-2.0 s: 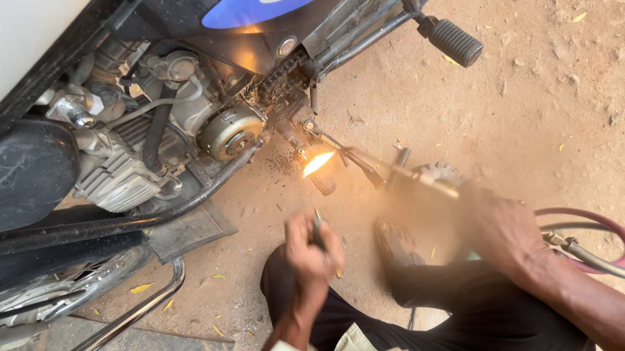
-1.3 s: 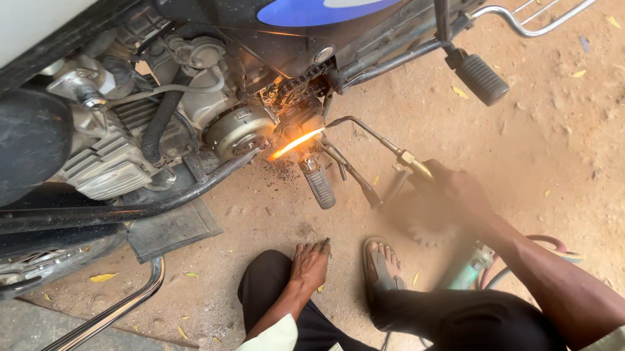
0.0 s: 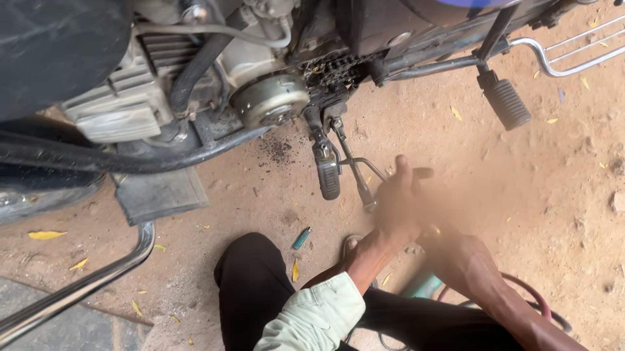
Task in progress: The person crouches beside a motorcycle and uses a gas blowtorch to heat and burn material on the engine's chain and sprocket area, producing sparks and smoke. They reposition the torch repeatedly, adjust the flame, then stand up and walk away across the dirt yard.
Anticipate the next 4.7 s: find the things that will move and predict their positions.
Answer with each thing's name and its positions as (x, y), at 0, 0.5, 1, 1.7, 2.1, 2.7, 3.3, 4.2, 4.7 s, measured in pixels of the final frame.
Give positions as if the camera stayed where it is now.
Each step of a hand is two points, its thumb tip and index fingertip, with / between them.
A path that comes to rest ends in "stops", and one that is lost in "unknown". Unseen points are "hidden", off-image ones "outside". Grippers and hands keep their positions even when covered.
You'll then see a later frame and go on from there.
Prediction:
brass gas blowtorch with hoses: (402, 198) (403, 213) (396, 200) (421, 161) (396, 144) (391, 146) (394, 148) (388, 137) (391, 137)
left hand: (407, 164)/(431, 178) (360, 158)/(387, 171) (365, 163)/(378, 160) (303, 261)/(294, 238) (301, 262)/(285, 236) (291, 249)/(278, 231) (289, 246)/(277, 230) (277, 249)/(260, 230) (274, 248)/(258, 233)
right hand: (427, 242)/(428, 222) (397, 236)/(409, 217) (380, 212)/(378, 182) (418, 186)/(420, 169) (403, 176)/(401, 170) (397, 168)/(399, 159) (400, 173)/(394, 165) (392, 161)/(391, 150) (398, 162)/(402, 157)

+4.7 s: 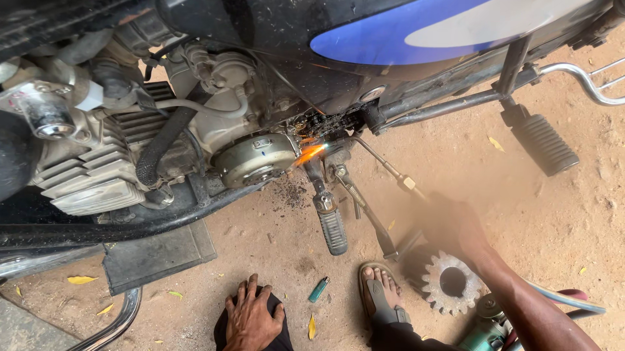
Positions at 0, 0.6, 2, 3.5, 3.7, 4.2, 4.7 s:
right hand: (417, 212)/(422, 205) (423, 207)/(417, 192) (418, 203)/(416, 194) (423, 207)/(418, 198) stops

